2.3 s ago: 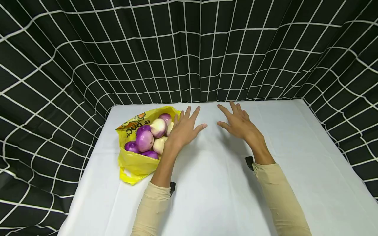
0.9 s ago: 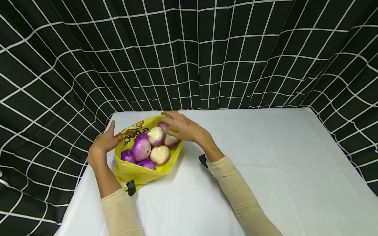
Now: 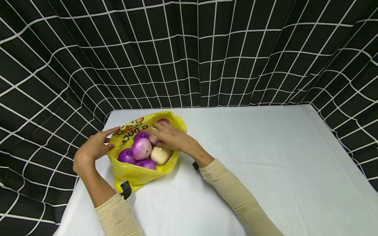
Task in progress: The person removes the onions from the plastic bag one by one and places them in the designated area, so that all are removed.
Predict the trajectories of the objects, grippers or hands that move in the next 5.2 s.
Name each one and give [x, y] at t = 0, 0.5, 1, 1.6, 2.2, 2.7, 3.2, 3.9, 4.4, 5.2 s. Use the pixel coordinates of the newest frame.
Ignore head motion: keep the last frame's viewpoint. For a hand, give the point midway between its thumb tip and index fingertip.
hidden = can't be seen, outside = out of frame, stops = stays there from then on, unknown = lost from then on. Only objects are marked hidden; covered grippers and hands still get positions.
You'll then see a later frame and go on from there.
white and purple onion: [155, 136] [164, 123] [207, 105] [212, 118] [213, 118] [212, 117] [216, 118] stops
right hand: [155, 138] [167, 121] [210, 106] [216, 117] [218, 117] [211, 113] [183, 118] [168, 137] [173, 141] [166, 135]

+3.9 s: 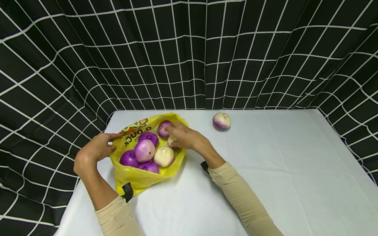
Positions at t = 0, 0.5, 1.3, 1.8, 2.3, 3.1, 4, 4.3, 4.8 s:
white and purple onion: [175, 140] [175, 141] [169, 137] [202, 113] [234, 110] [238, 122] stops
right hand: [171, 140] [177, 143] [170, 137] [203, 115] [234, 109] [238, 118] [208, 113] [177, 133] [164, 158]

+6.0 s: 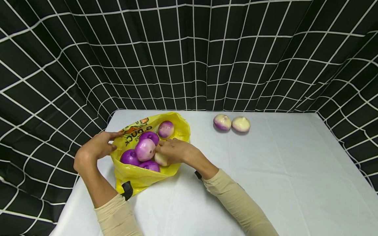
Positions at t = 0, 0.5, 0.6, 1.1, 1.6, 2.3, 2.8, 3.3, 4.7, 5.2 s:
white and purple onion: [162, 157] [171, 141] [180, 131] [229, 109] [262, 119] [257, 124] [254, 124] [253, 124] [251, 126] [251, 126]
right hand: [163, 157] [176, 142] [185, 135] [234, 111] [265, 118] [259, 123] [257, 123] [254, 118] [148, 173] [151, 173]

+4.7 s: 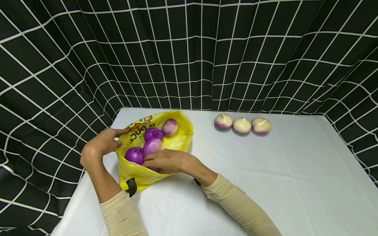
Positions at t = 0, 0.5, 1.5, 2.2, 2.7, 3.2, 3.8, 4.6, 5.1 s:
purple onion: [153, 166] [154, 166] [203, 121] [283, 120] [278, 122] [273, 124] [275, 127] stops
purple onion with pale base: [152, 146] [152, 146] [152, 146] [152, 146] [152, 146] [152, 146] [152, 146] [152, 146] [167, 156]
right hand: [152, 171] [155, 171] [207, 124] [287, 119] unknown

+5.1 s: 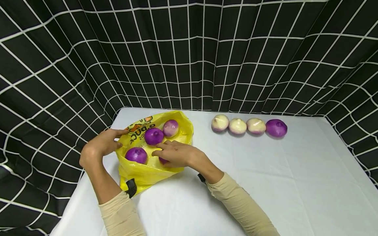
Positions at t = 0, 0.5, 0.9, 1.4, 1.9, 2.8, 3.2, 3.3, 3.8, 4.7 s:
purple onion with pale base: [168, 157] [167, 158] [164, 158] [176, 133] [218, 135] [220, 140] stops
purple onion: [136, 156] [136, 156] [136, 156] [136, 156] [136, 156] [136, 156] [136, 156] [136, 156] [136, 156] [144, 154]
right hand: [162, 160] [167, 160] [166, 161] [178, 136] [215, 132] [218, 136] [212, 130] [204, 129] [153, 153] [148, 160]

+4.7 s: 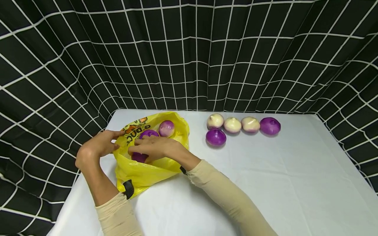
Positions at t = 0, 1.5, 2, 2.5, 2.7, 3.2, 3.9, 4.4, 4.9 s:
purple onion: [139, 155] [239, 136] [237, 140] [234, 140] stops
right hand: [143, 160] [239, 137] [237, 133] [234, 131] [233, 132] [222, 128] [161, 132] [146, 142] [150, 146]

